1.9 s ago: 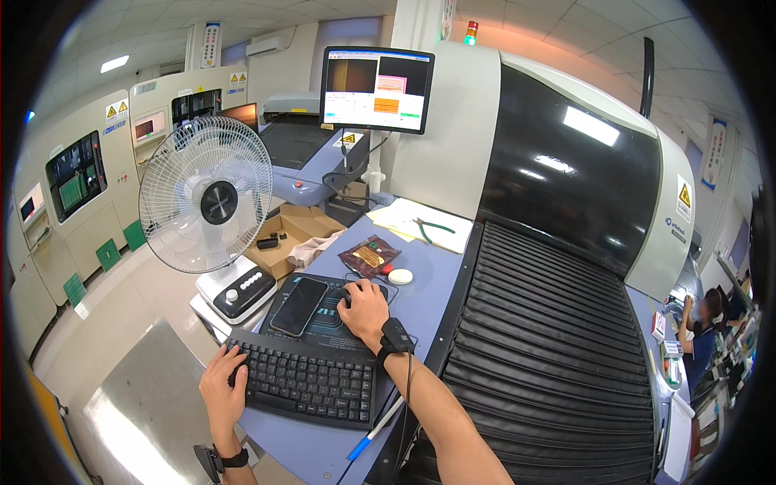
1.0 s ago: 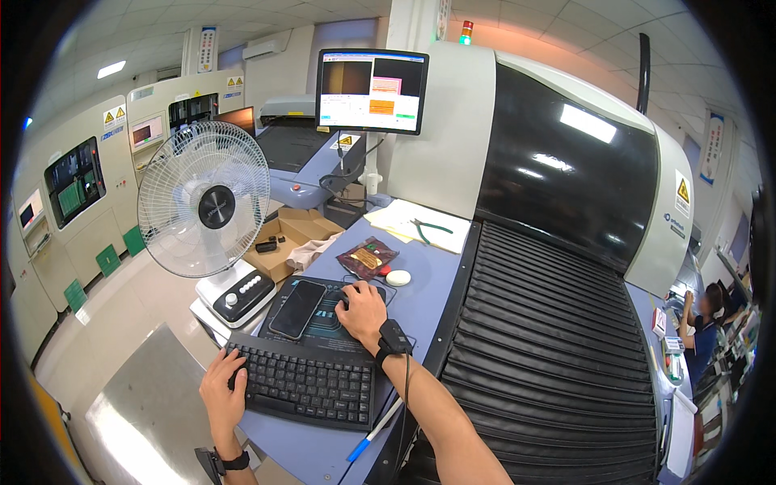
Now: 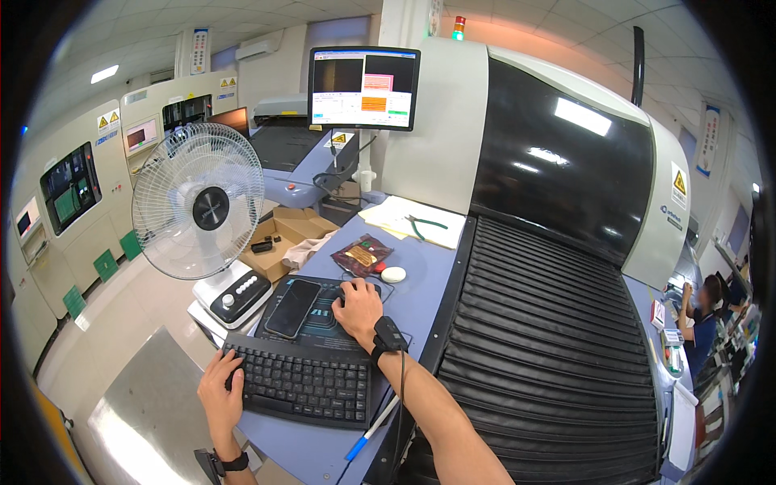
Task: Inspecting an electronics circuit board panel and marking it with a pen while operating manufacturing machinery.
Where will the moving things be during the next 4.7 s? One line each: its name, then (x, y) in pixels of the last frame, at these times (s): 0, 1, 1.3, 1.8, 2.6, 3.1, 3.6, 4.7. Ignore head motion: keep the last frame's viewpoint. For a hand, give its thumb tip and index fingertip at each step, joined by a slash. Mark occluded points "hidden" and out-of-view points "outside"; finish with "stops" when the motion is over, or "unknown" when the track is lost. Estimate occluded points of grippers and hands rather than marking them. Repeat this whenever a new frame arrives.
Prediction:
left hand: (239, 372)/(238, 362) (237, 371)/(237, 362) (237, 371)/(237, 362) (230, 371)/(231, 361) outside outside outside outside
right hand: (338, 299)/(343, 288) (338, 298)/(343, 287) (339, 299)/(343, 287) (334, 297)/(340, 287) (564, 434)/(572, 415) (547, 434)/(556, 408) (538, 436)/(547, 406) (530, 429)/(538, 401)

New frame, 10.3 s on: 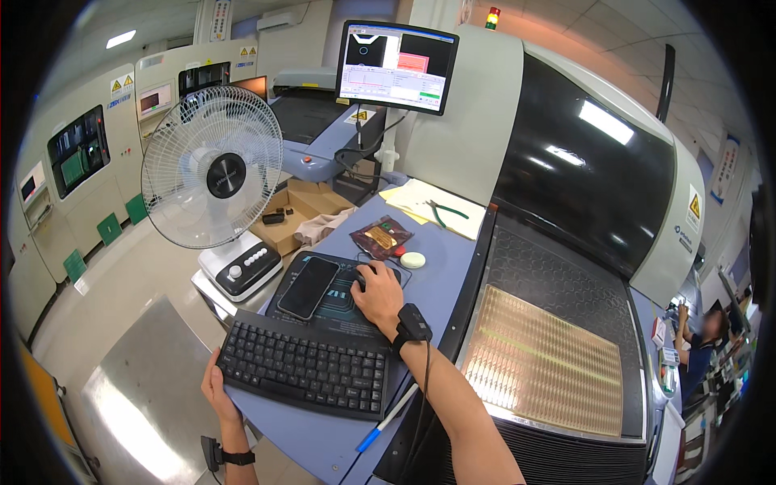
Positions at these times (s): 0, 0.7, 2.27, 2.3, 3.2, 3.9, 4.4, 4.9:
left hand: (214, 366)/(219, 348) (214, 364)/(219, 346) (213, 366)/(217, 349) (212, 366)/(217, 349) (213, 364)/(217, 347) (213, 364)/(219, 347) (214, 361)/(220, 347) (246, 343)/(243, 329)

